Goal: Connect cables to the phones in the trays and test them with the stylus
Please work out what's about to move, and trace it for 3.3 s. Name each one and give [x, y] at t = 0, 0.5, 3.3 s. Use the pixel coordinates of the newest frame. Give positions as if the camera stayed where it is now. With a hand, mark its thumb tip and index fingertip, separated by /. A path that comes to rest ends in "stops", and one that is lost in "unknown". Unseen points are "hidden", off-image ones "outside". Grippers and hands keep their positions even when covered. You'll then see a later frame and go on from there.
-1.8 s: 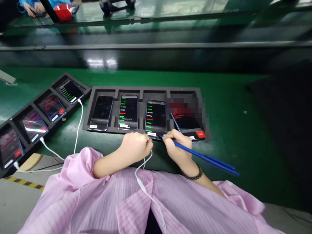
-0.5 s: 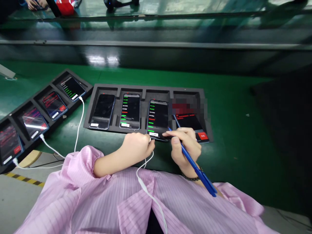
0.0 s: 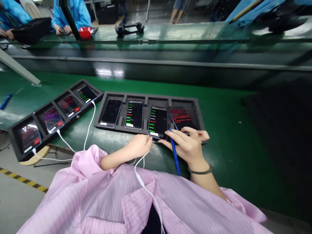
blue stylus pen: [175, 152] [183, 140] hidden
white earphone cable: [139, 178] [147, 184] [171, 197]
left hand: [150, 138]/[148, 146] [159, 151]/[153, 158] [197, 174]/[192, 157]
right hand: [160, 140]/[164, 134] [181, 123]/[187, 119] unknown

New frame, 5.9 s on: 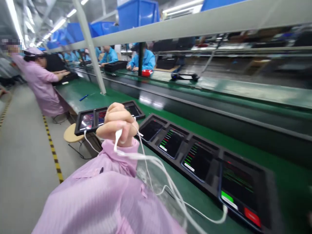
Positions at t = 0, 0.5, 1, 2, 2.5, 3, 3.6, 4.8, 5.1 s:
blue stylus pen: hidden hidden outside outside outside outside [240, 218] [216, 187] [215, 184]
white earphone cable: [163, 170] [178, 179] [167, 179] [191, 174] [186, 172] [197, 169] [197, 176] stops
left hand: [127, 133]/[122, 125] [159, 174]/[151, 152] outside/[124, 214] outside outside outside [160, 134]/[159, 127] [169, 141]/[169, 133] [173, 144]/[170, 134]

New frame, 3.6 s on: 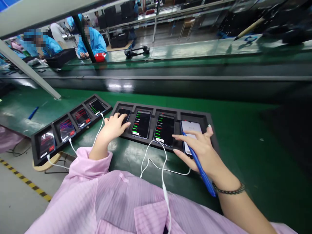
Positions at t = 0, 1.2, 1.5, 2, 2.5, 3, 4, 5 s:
blue stylus pen: [199, 165] [181, 149] [180, 146] [180, 147] [184, 163] [182, 162] [181, 165] [170, 163]
left hand: [129, 122]/[127, 115] [139, 125]/[138, 117] [142, 127]/[139, 118] [143, 122]/[139, 109] [144, 140]/[139, 129] [141, 136]/[138, 128] [138, 140]/[136, 129] [111, 134]/[112, 123]
right hand: [176, 147]/[174, 138] [160, 138]/[162, 130] [160, 137]/[162, 130] [160, 136]/[162, 130] [162, 148]/[163, 141] [163, 147]/[163, 138] [163, 149]/[163, 140] [152, 146]/[151, 141]

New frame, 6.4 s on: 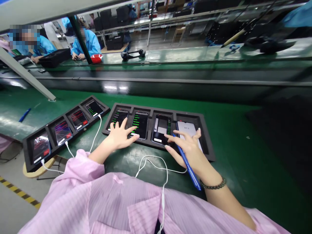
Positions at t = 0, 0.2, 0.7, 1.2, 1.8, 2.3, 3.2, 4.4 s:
blue stylus pen: [188, 164] [185, 159] [188, 151] [181, 157] [210, 148] [220, 162] [240, 180] [248, 182]
white earphone cable: [166, 169] [166, 169] [166, 169] [166, 169] [166, 169] [185, 195] [194, 198] [194, 190]
left hand: [137, 134]/[135, 126] [142, 118]/[139, 108] [115, 120]/[114, 109] [112, 122]/[113, 115] [116, 126]/[118, 120] [175, 166]/[166, 163] [189, 161]/[176, 161] [162, 143]/[152, 143]
right hand: [166, 144]/[164, 139] [167, 142]/[165, 137] [170, 138]/[172, 134] [165, 142]/[162, 138] [193, 132]/[190, 127] [198, 146]/[191, 145] [208, 153]/[201, 155] [215, 152]/[206, 152]

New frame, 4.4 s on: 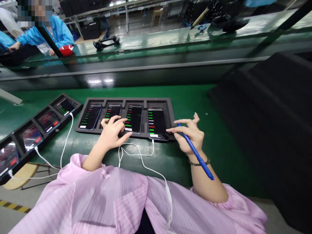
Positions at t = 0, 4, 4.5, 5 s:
blue stylus pen: [195, 152] [194, 144] [174, 147] [207, 152]
right hand: [173, 132]/[167, 133] [176, 129]/[165, 132] [157, 139]/[151, 132] [185, 131]/[171, 134]

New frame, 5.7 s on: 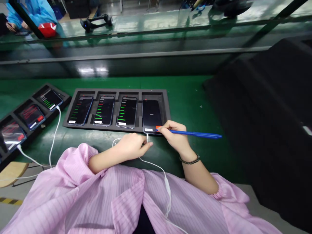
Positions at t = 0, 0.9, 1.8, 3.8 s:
blue stylus pen: [190, 133] [190, 135] [188, 145] [212, 89]
white earphone cable: [154, 164] [154, 165] [153, 165] [72, 156]
black smartphone: [127, 111] [127, 111] [127, 111] [136, 108]
black smartphone: [152, 116] [152, 116] [152, 116] [162, 102]
left hand: [151, 144]/[144, 148] [151, 145]/[143, 148] [148, 136]/[144, 139] [56, 124]/[61, 127]
right hand: [160, 128]/[164, 135] [160, 128]/[166, 136] [164, 126]/[162, 127] [189, 94]/[187, 97]

